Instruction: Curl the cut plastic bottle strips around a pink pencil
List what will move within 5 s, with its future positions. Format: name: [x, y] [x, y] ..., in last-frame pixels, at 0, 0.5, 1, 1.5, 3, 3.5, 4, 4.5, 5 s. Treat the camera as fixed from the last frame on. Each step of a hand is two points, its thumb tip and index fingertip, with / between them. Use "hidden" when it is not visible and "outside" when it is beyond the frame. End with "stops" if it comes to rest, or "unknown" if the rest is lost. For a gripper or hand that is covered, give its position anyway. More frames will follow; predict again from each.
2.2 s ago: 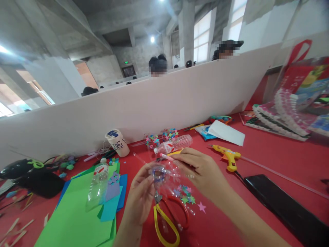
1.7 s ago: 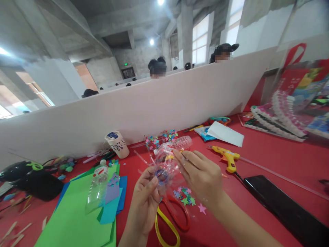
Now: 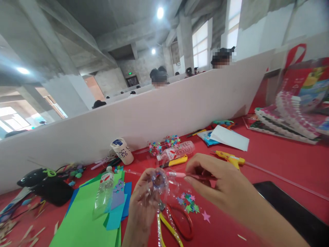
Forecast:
clear plastic bottle top cut into strips: [159, 182] [164, 183] [164, 178] [166, 176] [167, 174] [163, 173] [158, 179] [160, 179] [164, 182]
pink pencil: [184, 176] [170, 169] [173, 158] [173, 155] [177, 151] [187, 145] [190, 155] [184, 167] [170, 169]
left hand: [154, 182]/[152, 174] [157, 184]/[157, 173] [159, 180]/[156, 171] [160, 178]/[159, 171] [162, 176]/[161, 172] [157, 173]/[156, 172] [154, 177]/[153, 170] [154, 176]/[157, 169] [159, 177]/[162, 171]
right hand: [189, 176]/[190, 181] [176, 169]/[167, 168] [178, 167]/[169, 158] [178, 161]/[170, 158] [182, 157]/[177, 151] [193, 148]/[191, 146] [195, 157]/[185, 154] [188, 165]/[188, 170] [175, 170]/[170, 162]

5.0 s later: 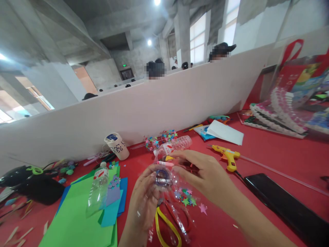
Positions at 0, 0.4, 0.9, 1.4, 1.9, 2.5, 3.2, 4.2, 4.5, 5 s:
clear plastic bottle top cut into strips: [163, 178] [161, 177] [164, 176] [164, 175] [159, 176] [152, 172] [160, 169] [157, 169] [157, 173] [161, 178]
pink pencil: [170, 165] [170, 164] [171, 158] [172, 158] [173, 157] [174, 156] [176, 155] [181, 143] [193, 140] [203, 162]
left hand: [158, 173]/[160, 166] [158, 172]/[161, 167] [159, 173]/[159, 168] [160, 172]/[161, 173] [152, 173]/[158, 175] [145, 172]/[152, 172] [152, 173]/[159, 173] [150, 172]/[156, 170] [152, 173]/[156, 168] [158, 173]/[161, 169]
right hand: [174, 165]/[169, 157] [176, 164]/[173, 165] [179, 160]/[174, 162] [183, 157]/[177, 155] [181, 160]/[174, 159] [179, 156]/[174, 158] [176, 158]/[172, 161] [188, 147]/[182, 147] [201, 143]/[196, 143] [185, 161]/[184, 169]

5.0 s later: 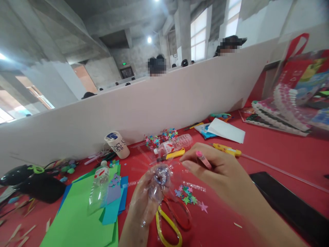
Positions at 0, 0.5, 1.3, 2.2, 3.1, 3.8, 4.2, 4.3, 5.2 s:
clear plastic bottle top cut into strips: [161, 177] [162, 179] [149, 181] [169, 207] [171, 212] [161, 191] [164, 181] [165, 181] [153, 175]
pink pencil: [204, 161] [200, 171] [173, 168] [186, 226] [189, 234] [181, 230] [182, 212] [182, 206] [185, 165]
left hand: [158, 172]/[161, 168] [159, 173]/[159, 167] [148, 178]/[150, 171] [190, 224]/[163, 189] [190, 226]/[161, 189] [177, 218]/[148, 172] [165, 190]/[162, 173] [165, 190]/[161, 173] [159, 180]/[155, 168]
right hand: [186, 160]/[185, 167] [184, 168]/[181, 168] [161, 171]/[167, 177] [168, 194]/[168, 201] [169, 199]/[172, 206] [158, 177]/[163, 189] [161, 171]/[166, 184] [161, 172]/[166, 185] [173, 164]/[173, 161]

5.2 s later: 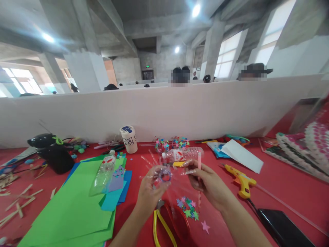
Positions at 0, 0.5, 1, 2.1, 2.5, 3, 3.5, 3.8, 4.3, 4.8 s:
clear plastic bottle top cut into strips: [163, 176] [166, 179] [151, 211] outside outside hidden hidden outside outside outside
pink pencil: [199, 175] [205, 170] [200, 202] [189, 243] hidden hidden hidden hidden outside hidden
left hand: [169, 182]/[166, 169] [172, 187]/[169, 172] [155, 223]/[153, 199] outside/[153, 234] outside unknown
right hand: [187, 171]/[186, 168] [195, 166]/[193, 160] [204, 214]/[197, 205] outside unknown

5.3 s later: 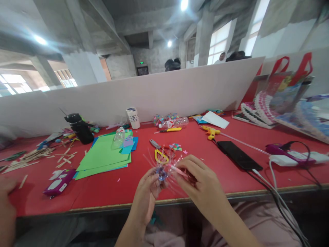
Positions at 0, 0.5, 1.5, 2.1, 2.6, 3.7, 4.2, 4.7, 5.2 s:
clear plastic bottle top cut into strips: [162, 174] [160, 173] [158, 173] [159, 175] [160, 175] [154, 170] [156, 173] [157, 175] [159, 180]
pink pencil: [181, 173] [190, 168] [195, 197] [195, 186] [192, 181] [168, 166] [165, 162] [162, 159] [155, 163]
left hand: [161, 174]/[161, 168] [156, 174]/[158, 167] [155, 174]/[156, 164] [154, 174]/[157, 161] [154, 173]/[156, 161] [151, 170]/[150, 165] [155, 173]/[151, 170] [154, 172]/[154, 170] [154, 176]/[155, 177]
right hand: [178, 172]/[176, 176] [187, 173]/[178, 170] [189, 193]/[177, 192] [187, 188]/[182, 191] [191, 185]/[185, 190] [162, 170]/[159, 170] [160, 168]/[161, 172] [157, 167]/[159, 171] [155, 170]/[155, 174]

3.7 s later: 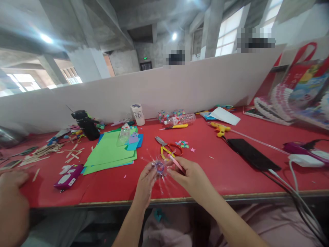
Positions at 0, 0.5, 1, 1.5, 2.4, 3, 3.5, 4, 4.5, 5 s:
clear plastic bottle top cut into strips: [161, 168] [163, 170] [165, 173] [166, 179] [163, 179] [166, 180] [169, 180] [172, 185] [174, 185] [175, 184]
pink pencil: [177, 164] [173, 160] [170, 157] [163, 160] [158, 169] [159, 174] [161, 175] [162, 174] [164, 177] [166, 176]
left hand: [158, 168]/[157, 162] [162, 170]/[158, 168] [162, 170]/[162, 168] [162, 174]/[162, 175] [162, 179]/[163, 177] [165, 177]/[167, 180] [165, 179]/[161, 170] [170, 176]/[164, 172] [173, 179]/[166, 175] [173, 177]/[167, 172]
right hand: [171, 169]/[167, 168] [167, 166]/[169, 170] [165, 164]/[166, 169] [163, 168]/[162, 172] [164, 172]/[161, 170] [167, 175]/[167, 176] [166, 173]/[167, 174] [169, 173]/[168, 175] [171, 177]/[170, 178] [171, 177]/[171, 177]

